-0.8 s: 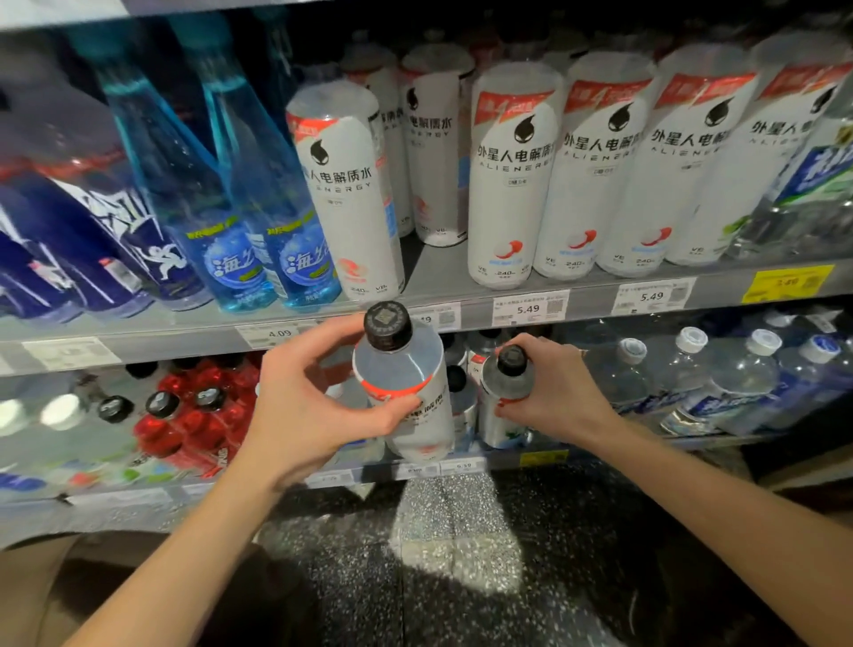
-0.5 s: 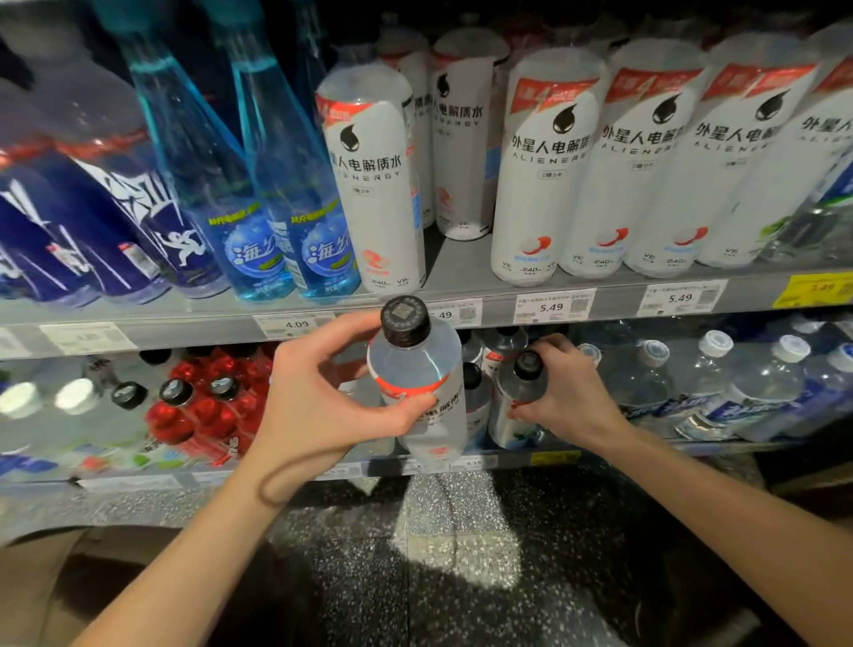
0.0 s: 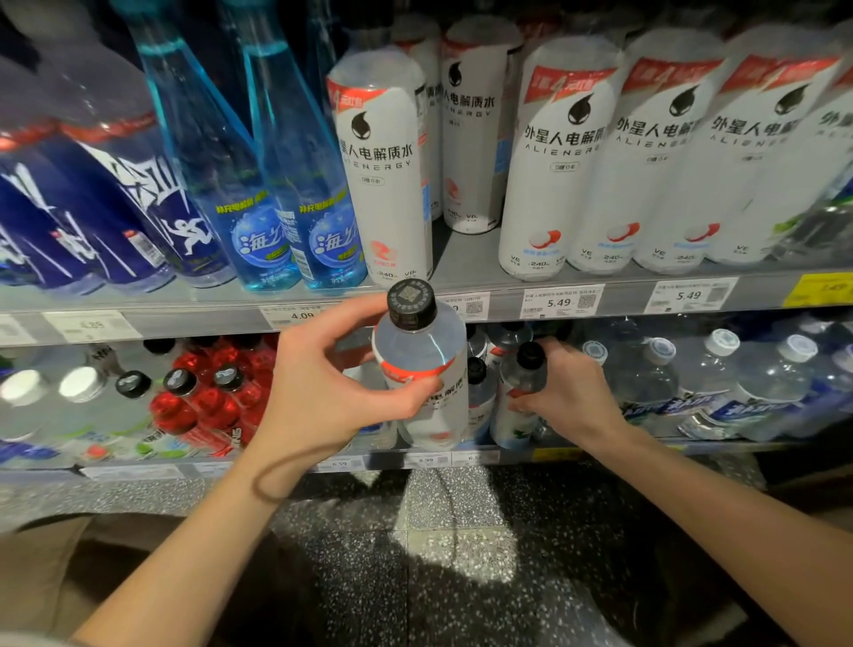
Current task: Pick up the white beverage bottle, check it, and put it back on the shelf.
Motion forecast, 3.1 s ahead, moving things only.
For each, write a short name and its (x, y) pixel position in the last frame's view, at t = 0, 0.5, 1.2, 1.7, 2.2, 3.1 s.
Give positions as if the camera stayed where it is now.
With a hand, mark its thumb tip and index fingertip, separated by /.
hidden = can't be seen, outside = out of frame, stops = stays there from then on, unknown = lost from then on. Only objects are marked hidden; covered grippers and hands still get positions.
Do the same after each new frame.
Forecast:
white beverage bottle with black cap and red label band: (424, 365) (427, 368) (462, 345) (500, 196) (491, 149) (473, 152)
left hand: (434, 378)/(415, 298) (438, 373)/(420, 296) (475, 350)/(454, 264) (474, 259)/(427, 153) (426, 264)/(437, 192) (449, 283)/(441, 200)
right hand: (506, 406)/(528, 356) (508, 414)/(520, 346) (500, 385)/(485, 324) (470, 278)/(512, 180) (459, 211)/(517, 132) (449, 193)/(505, 141)

